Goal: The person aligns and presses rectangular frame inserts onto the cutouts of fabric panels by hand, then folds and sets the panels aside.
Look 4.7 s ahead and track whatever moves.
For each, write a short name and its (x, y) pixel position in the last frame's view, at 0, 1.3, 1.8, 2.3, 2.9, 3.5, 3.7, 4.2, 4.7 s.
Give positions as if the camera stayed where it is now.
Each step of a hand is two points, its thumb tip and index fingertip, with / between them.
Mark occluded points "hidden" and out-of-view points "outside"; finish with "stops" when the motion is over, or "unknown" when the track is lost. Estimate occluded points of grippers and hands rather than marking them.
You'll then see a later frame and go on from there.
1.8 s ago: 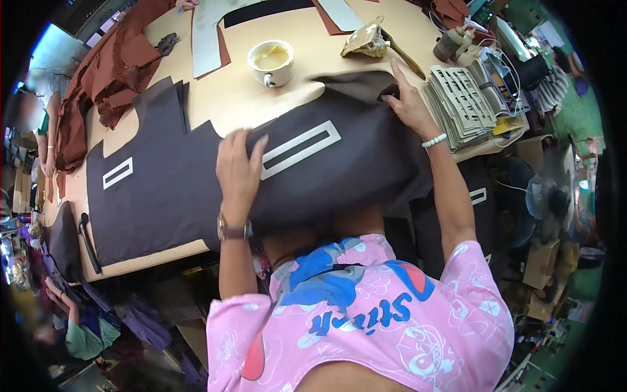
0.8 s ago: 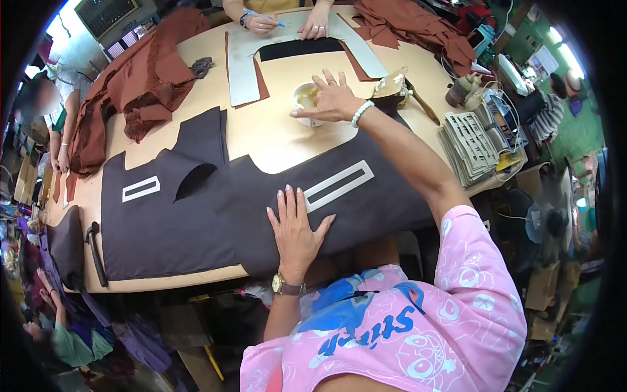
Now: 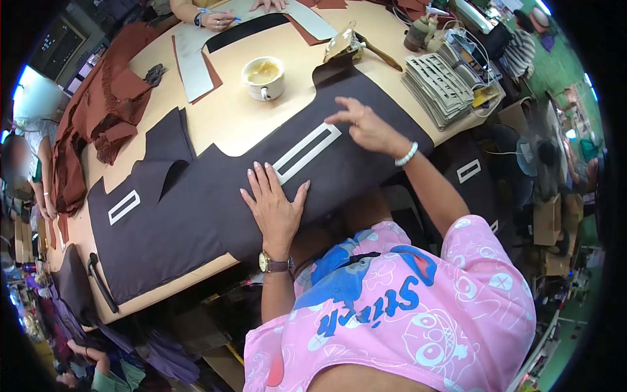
dark fabric panel with white rectangular frame: (315, 169) (315, 169) (315, 169) (315, 169) (319, 168) (376, 173) (435, 206) (490, 248) (486, 213)
left hand: (305, 184)/(266, 166) (244, 207)/(211, 199) (235, 210)/(217, 200) (232, 212)/(217, 200) (221, 203)/(205, 200) (253, 195)/(226, 173) (365, 210)/(371, 178) (456, 237)/(470, 224) (443, 223)/(453, 198)
right hand: (353, 128)/(328, 122) (340, 146)/(319, 126) (311, 168)/(293, 146) (291, 190)/(265, 176) (363, 94)/(367, 67) (445, 130)/(459, 107) (488, 202)/(503, 185) (530, 242)/(542, 232) (512, 187)/(524, 178)

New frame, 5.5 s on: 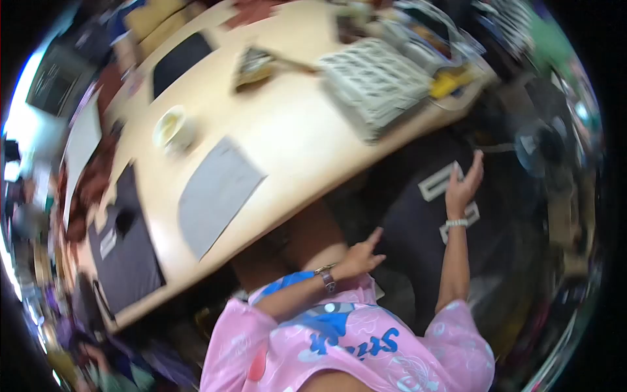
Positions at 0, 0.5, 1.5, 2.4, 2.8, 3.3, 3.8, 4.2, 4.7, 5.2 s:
dark fabric panel with white rectangular frame: (125, 255) (125, 255) (132, 257) (223, 226) (223, 225) (212, 209) (217, 210) stops
left hand: (382, 256)/(378, 226) (138, 254)/(128, 246) (206, 236)/(204, 225) (207, 237)/(190, 220) (172, 232)/(155, 225) (148, 213)/(146, 209) (180, 223)/(170, 214) stops
right hand: (457, 164)/(479, 152) (244, 174)/(235, 142) (190, 191)/(190, 151) (269, 121)/(275, 92) (263, 116)/(262, 90) (257, 104)/(254, 75) (206, 133)/(191, 111) (154, 156)/(174, 124) (170, 118)/(167, 116) (242, 171)/(220, 168)

